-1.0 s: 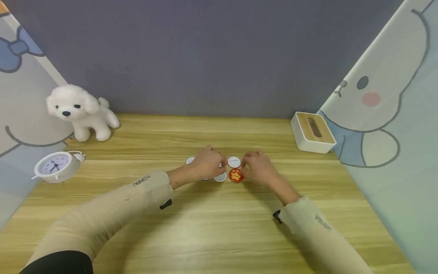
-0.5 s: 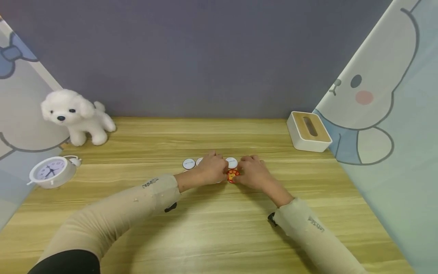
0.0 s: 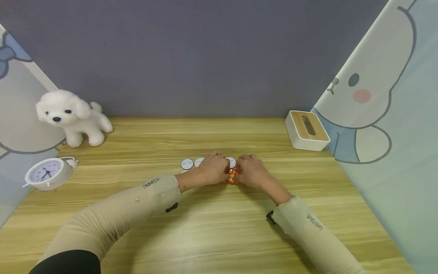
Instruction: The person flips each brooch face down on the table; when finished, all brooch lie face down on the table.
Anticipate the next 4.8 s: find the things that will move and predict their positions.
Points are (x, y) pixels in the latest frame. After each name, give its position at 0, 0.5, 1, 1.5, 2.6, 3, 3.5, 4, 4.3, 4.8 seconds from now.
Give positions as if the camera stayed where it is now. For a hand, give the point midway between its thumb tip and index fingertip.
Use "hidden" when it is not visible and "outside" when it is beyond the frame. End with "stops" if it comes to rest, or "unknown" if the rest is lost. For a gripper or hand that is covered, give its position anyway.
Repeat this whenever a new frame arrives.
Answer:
left hand: (226, 178) (227, 181) (229, 179) (231, 176) (230, 170) (231, 172) (230, 172) (226, 173) stops

